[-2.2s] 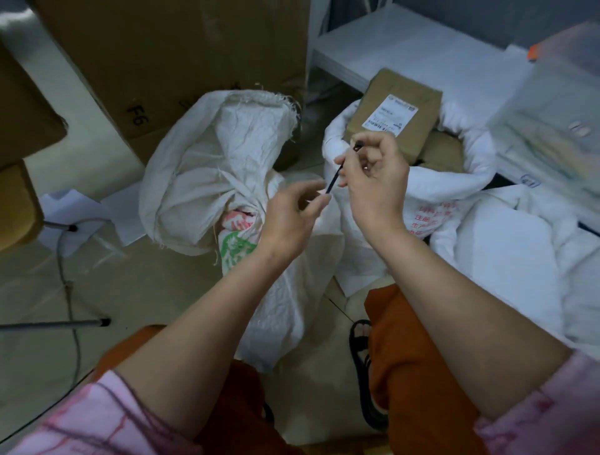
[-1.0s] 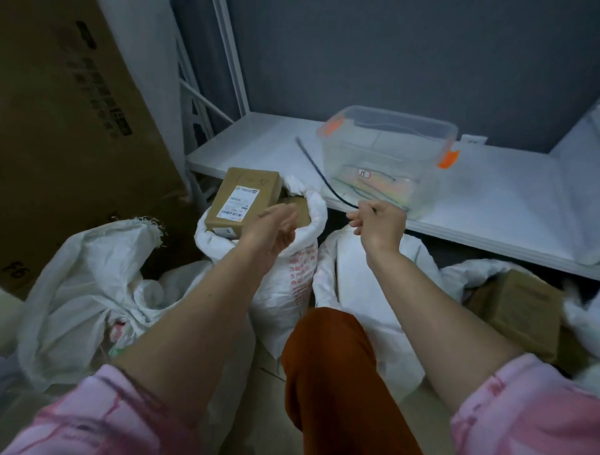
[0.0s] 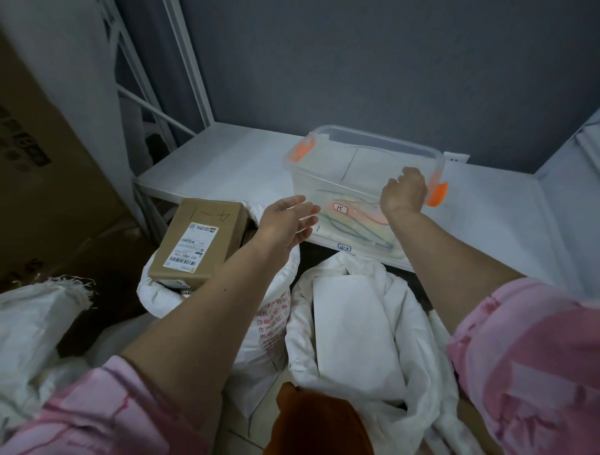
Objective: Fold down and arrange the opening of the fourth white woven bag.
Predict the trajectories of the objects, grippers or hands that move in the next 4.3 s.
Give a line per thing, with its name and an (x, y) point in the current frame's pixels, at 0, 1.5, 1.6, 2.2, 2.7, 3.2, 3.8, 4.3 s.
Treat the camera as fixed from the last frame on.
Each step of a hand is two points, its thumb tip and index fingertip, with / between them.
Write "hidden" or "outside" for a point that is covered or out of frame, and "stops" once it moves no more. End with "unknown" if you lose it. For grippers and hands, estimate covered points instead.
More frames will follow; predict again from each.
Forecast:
white woven bag with green and red print: (47, 356) outside outside outside outside outside outside outside
left hand: (310, 206)/(307, 199) outside outside outside outside outside outside outside
right hand: (395, 183)/(403, 175) outside outside outside outside outside outside outside

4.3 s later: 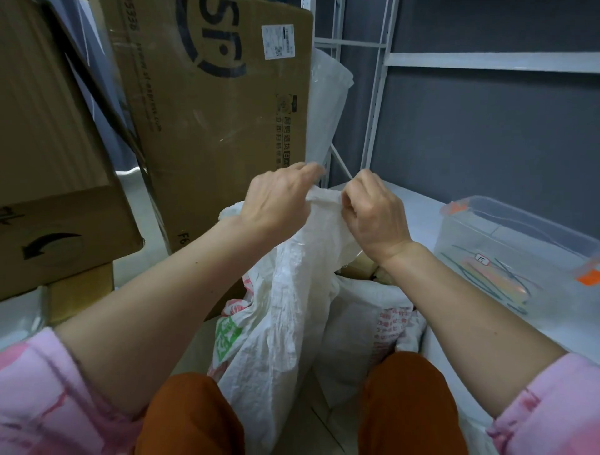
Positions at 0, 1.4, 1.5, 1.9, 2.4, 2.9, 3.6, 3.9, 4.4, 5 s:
white woven bag with green and red print: (279, 314) (279, 328) (279, 327) (275, 328) (275, 329) (273, 331) (272, 339) (272, 340) (273, 337) (274, 334)
left hand: (298, 188)/(321, 165) (285, 202)/(290, 199) (283, 197)/(288, 188) (253, 204)/(264, 201) (316, 215)/(316, 202) (306, 212)/(302, 202) (317, 241)/(307, 247) (301, 233)/(297, 229) (288, 219)/(283, 221) (282, 222)/(292, 221)
right hand: (355, 194)/(353, 202) (346, 205)/(346, 208) (341, 205)/(347, 206) (332, 216)/(343, 216) (332, 216)/(335, 220) (344, 218)/(342, 222) (336, 221)/(335, 229) (308, 241)/(321, 234) (323, 235)/(325, 232) (328, 227)/(344, 238)

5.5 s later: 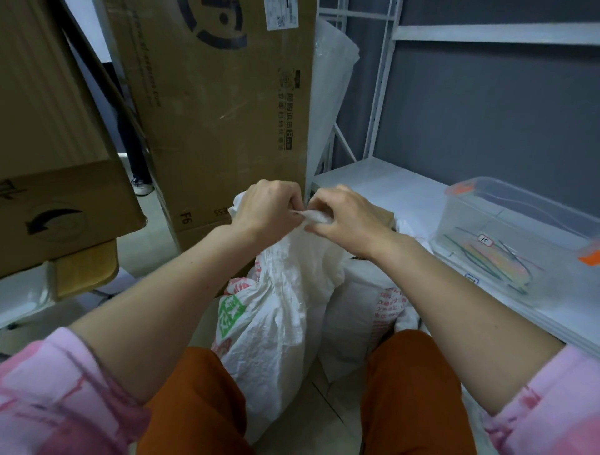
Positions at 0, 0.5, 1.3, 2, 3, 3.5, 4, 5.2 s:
white woven bag with green and red print: (278, 314) (281, 311) (282, 314) (282, 318) (285, 315) (292, 320) (292, 317) (292, 323)
left hand: (299, 212)/(298, 211) (282, 219)/(282, 220) (278, 212)/(279, 219) (286, 226)/(287, 229) (279, 242)/(278, 239) (292, 237)/(287, 242) (246, 230)/(257, 239) (248, 221)/(250, 232)
right hand: (302, 223)/(310, 211) (338, 214)/(332, 226) (335, 226)/(325, 230) (321, 243)/(317, 244) (269, 254)/(296, 271) (275, 262)/(283, 271) (302, 222)/(294, 224) (273, 220)/(274, 212)

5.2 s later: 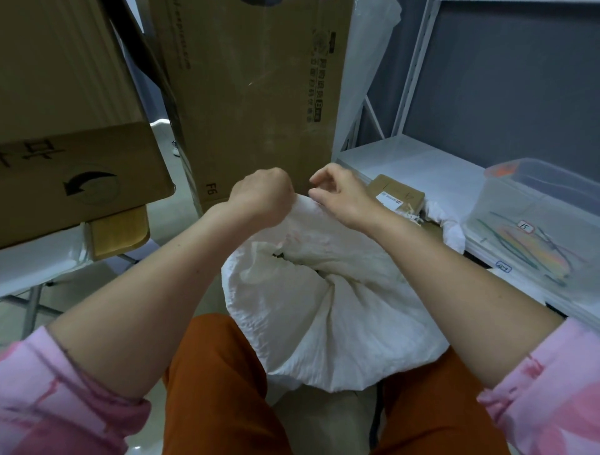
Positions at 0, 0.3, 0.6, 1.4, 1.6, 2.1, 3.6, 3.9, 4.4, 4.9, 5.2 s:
white woven bag with green and red print: (323, 296) (323, 296) (323, 300) (322, 303) (321, 302) (321, 303) (308, 310) (307, 306) stops
left hand: (283, 190)/(283, 202) (274, 185)/(268, 203) (258, 209)/(274, 209) (273, 186)/(270, 189) (289, 196)/(292, 197) (303, 188)/(295, 184) (308, 202)/(297, 195) (274, 193)/(281, 193) (265, 189)/(273, 185) (287, 200)/(286, 206) (289, 194)/(287, 198)
right hand: (309, 190)/(310, 182) (312, 199)/(305, 202) (319, 191)/(307, 200) (316, 198)/(306, 203) (305, 193)/(297, 195) (313, 194)/(303, 197) (304, 202)/(304, 205) (304, 217)/(306, 202) (317, 226)/(308, 223) (310, 208)/(313, 197) (311, 209)/(310, 217)

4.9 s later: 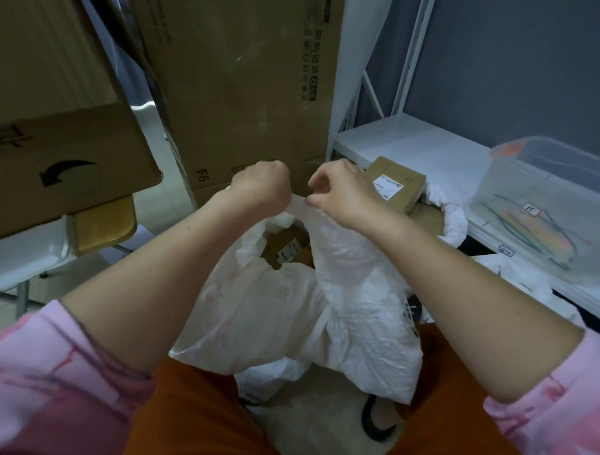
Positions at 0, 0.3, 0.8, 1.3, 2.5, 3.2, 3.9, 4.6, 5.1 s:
white woven bag with green and red print: (300, 300) (300, 301) (299, 305) (306, 304) (311, 304) (308, 298) (305, 299) (304, 298) (303, 285)
left hand: (280, 188)/(279, 195) (281, 181)/(280, 185) (290, 187)/(290, 194) (297, 205)/(302, 181) (295, 194)/(302, 179) (316, 191)/(314, 196) (343, 206)/(339, 206) (340, 216)/(338, 212) (323, 185)/(327, 175)
right hand: (304, 196)/(307, 184) (305, 197)/(305, 206) (310, 188)/(314, 175) (332, 198)/(318, 203) (321, 208)/(332, 206) (346, 213)/(347, 210) (350, 215)/(339, 219) (353, 225)/(346, 224) (379, 228)/(367, 226)

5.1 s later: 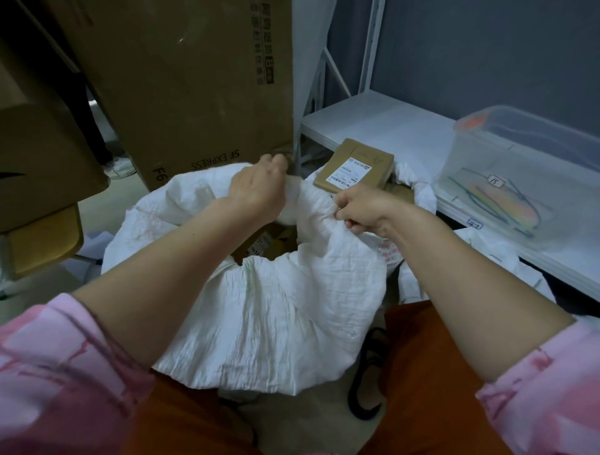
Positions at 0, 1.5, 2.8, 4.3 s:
white woven bag with green and red print: (267, 286) (266, 293) (248, 269) (260, 268)
left hand: (278, 178)/(282, 166) (320, 197)/(299, 201) (298, 259)/(297, 266) (270, 331)/(245, 280)
right hand: (341, 218)/(328, 217) (314, 220)/(322, 222) (344, 214)/(350, 209) (336, 238)/(339, 234)

